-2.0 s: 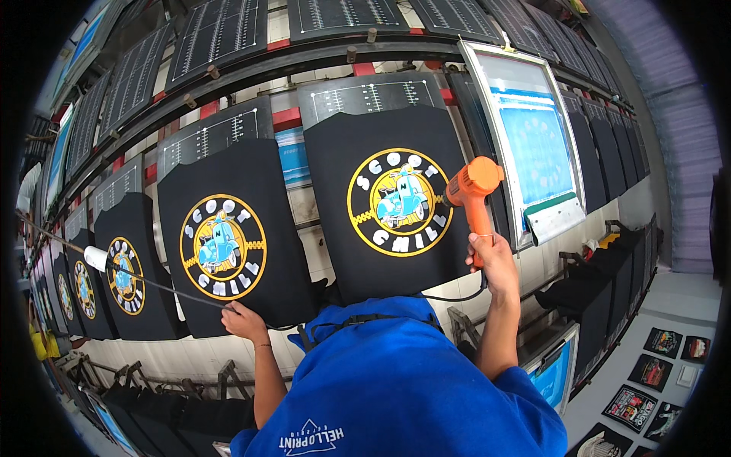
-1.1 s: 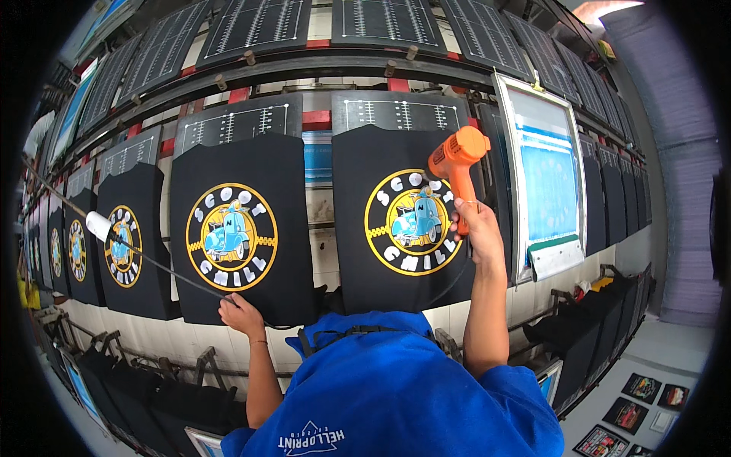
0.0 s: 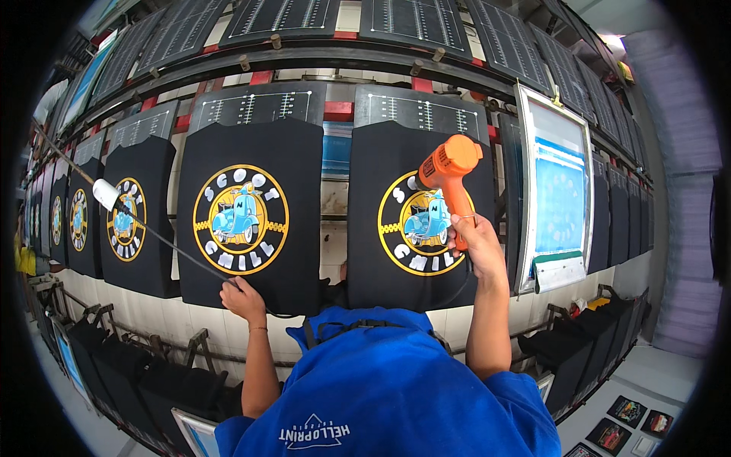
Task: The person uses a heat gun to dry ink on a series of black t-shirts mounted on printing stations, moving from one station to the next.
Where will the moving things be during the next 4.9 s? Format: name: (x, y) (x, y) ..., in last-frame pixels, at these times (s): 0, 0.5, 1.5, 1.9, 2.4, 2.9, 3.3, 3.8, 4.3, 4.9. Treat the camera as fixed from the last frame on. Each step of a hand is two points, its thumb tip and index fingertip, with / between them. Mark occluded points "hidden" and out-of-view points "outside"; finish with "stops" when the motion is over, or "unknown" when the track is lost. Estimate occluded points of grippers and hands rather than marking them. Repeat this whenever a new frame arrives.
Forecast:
orange heat gun: (451, 175) (438, 175) (407, 218) (421, 256) (454, 278) (505, 258) (486, 245) (451, 251) (371, 230) (239, 159)
power cord with white plug: (106, 194) (106, 194) (104, 192) (105, 189) (104, 187) (102, 191) (101, 191) (102, 186) (87, 219) (90, 198)
left hand: (238, 278)/(237, 282) (238, 278)/(238, 282) (236, 276)/(236, 279) (235, 274)/(235, 280) (231, 274)/(231, 277) (228, 275)/(230, 278) (229, 272)/(226, 276) (223, 275)/(227, 278) (178, 307)/(187, 311) (151, 293)/(157, 293)
right hand: (455, 215)/(451, 221) (446, 215)/(443, 220) (422, 262)/(420, 262) (437, 301)/(436, 298) (463, 321)/(459, 314) (494, 296)/(491, 295) (484, 285)/(477, 284) (461, 292)/(454, 294) (362, 286)/(360, 273) (239, 197)/(249, 209)

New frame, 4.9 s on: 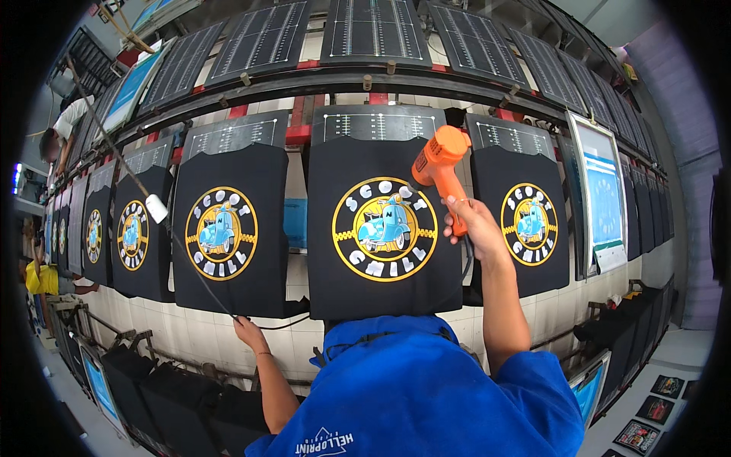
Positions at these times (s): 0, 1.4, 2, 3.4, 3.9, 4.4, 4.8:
orange heat gun: (442, 167) (416, 161) (401, 161) (402, 159) (397, 163) (376, 168) (365, 172)
power cord with white plug: (157, 209) (169, 200) stops
left hand: (239, 317)/(244, 317) (236, 300)/(223, 304) stops
right hand: (448, 198)/(446, 210) (425, 194)/(424, 201) (412, 194)/(410, 198) (417, 192)/(413, 198) (409, 198)/(409, 205) (391, 202)/(391, 207) (382, 205)/(384, 211)

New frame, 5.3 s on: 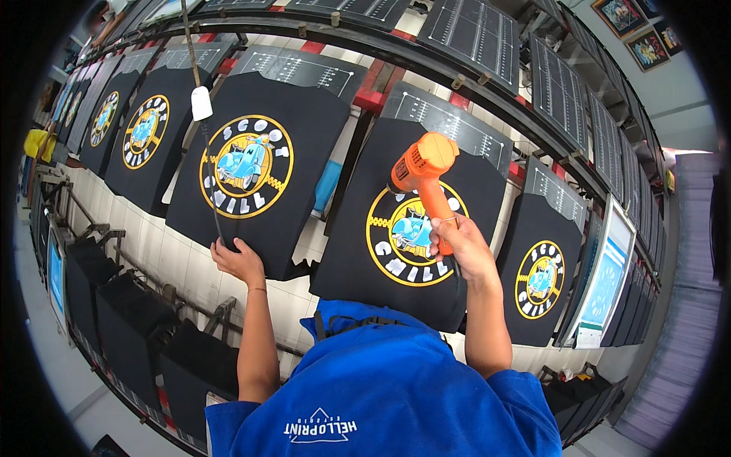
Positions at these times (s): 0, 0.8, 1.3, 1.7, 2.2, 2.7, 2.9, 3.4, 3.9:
orange heat gun: (427, 177) (398, 218) (397, 250) (404, 267) (420, 282) (438, 294) (445, 296) (473, 295) (494, 280)
left hand: (235, 241)/(218, 239) (236, 240)/(220, 239) (236, 238)/(220, 237) (237, 238)/(221, 236) (236, 238)/(221, 235) (236, 237)/(219, 234) (236, 238)/(218, 234) (245, 234)/(217, 222) (340, 225)/(336, 202)
right hand: (431, 221)/(429, 222) (412, 264)/(411, 264) (410, 297)/(413, 299) (415, 313)/(418, 315) (426, 328)/(426, 328) (439, 339)/(438, 338) (443, 340)/(441, 338) (459, 336)/(456, 333) (478, 315)/(473, 318)

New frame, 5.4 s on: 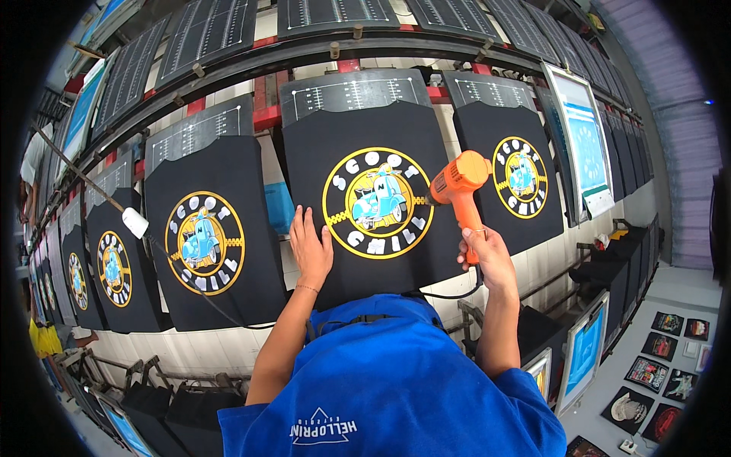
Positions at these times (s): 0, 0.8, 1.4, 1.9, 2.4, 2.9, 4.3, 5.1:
orange heat gun: (461, 190) (447, 153) (433, 160) (420, 147) (388, 145) (359, 171) (200, 232) (183, 193)
power cord with white plug: (135, 223) (135, 223) (135, 223) (135, 223) (135, 223) (137, 220) (98, 262) (102, 270)
left hand: (323, 229)/(309, 210) (324, 230)/(309, 211) (325, 229)/(310, 211) (325, 228)/(310, 211) (319, 232)/(304, 214) (199, 304)/(184, 306) (141, 330)/(138, 324) (133, 320)/(129, 319)
right hand: (462, 230)/(458, 231) (452, 189)/(447, 195) (444, 199)/(442, 203) (427, 186)/(427, 193) (403, 184)/(403, 190) (385, 207)/(387, 212) (211, 269)/(218, 271) (187, 227)/(197, 233)

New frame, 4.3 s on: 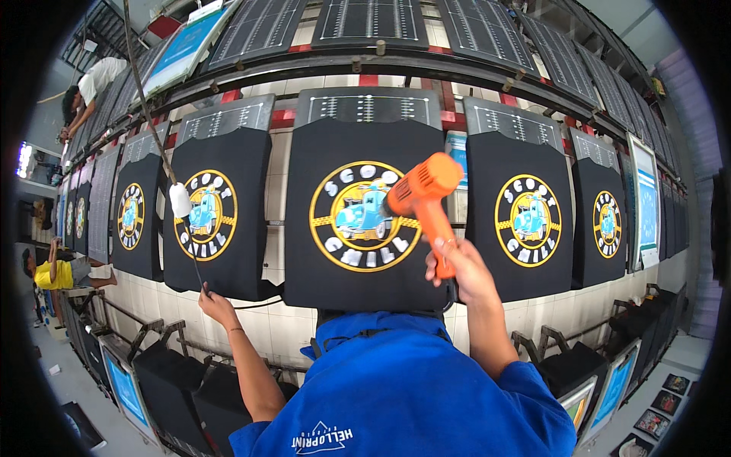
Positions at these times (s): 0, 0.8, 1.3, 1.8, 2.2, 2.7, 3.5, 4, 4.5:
orange heat gun: (426, 199) (410, 155) (365, 145) (342, 150) (334, 155) (321, 164) (302, 195) (305, 226) (322, 248)
power cord with white plug: (180, 201) (183, 212) (195, 218) (191, 212) (190, 208) (195, 208) (193, 201) (193, 198) (192, 194)
left hand: (210, 293)/(206, 286) (202, 280)/(195, 277) stops
right hand: (439, 238)/(426, 243) (411, 189)/(410, 199) (369, 181)/(373, 190) (348, 189)/(353, 195) (341, 194)/(347, 196) (331, 204)/(336, 207) (315, 234)/(325, 238) (319, 268)/(330, 271) (338, 295)/(348, 296)

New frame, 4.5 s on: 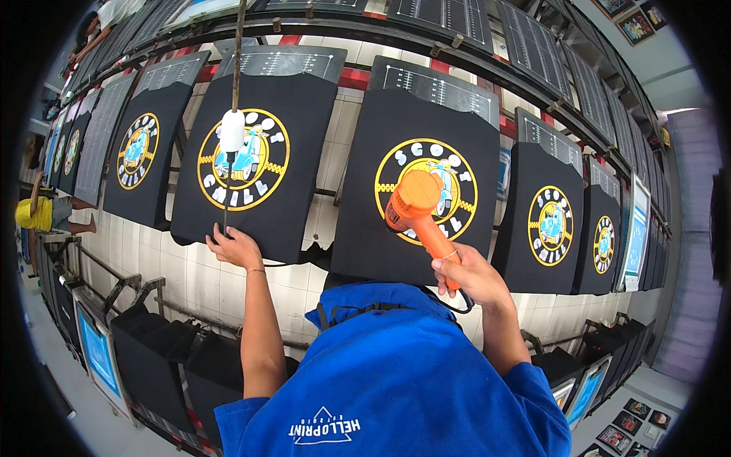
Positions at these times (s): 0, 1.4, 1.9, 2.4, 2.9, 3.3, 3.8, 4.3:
orange heat gun: (419, 214) (473, 239) (469, 245) (469, 248) (498, 233) (505, 226) (504, 205) (492, 207)
power cord with white plug: (232, 131) (224, 132) (221, 133) (219, 133) (189, 143) (179, 155) (188, 152) (189, 151)
left hand: (227, 230)/(216, 226) (224, 228)/(215, 224) (223, 228)/(214, 224) (220, 230)/(212, 225) (201, 233)/(195, 229) (189, 231)/(184, 226) (196, 226)/(190, 222) (197, 226)/(191, 223)
right hand: (434, 262)/(435, 264) (474, 286)/(471, 285) (473, 291)/(468, 291) (473, 294)/(468, 295) (490, 271)/(483, 274) (500, 260)/(493, 264) (497, 238)/(488, 237) (480, 243)/(475, 247)

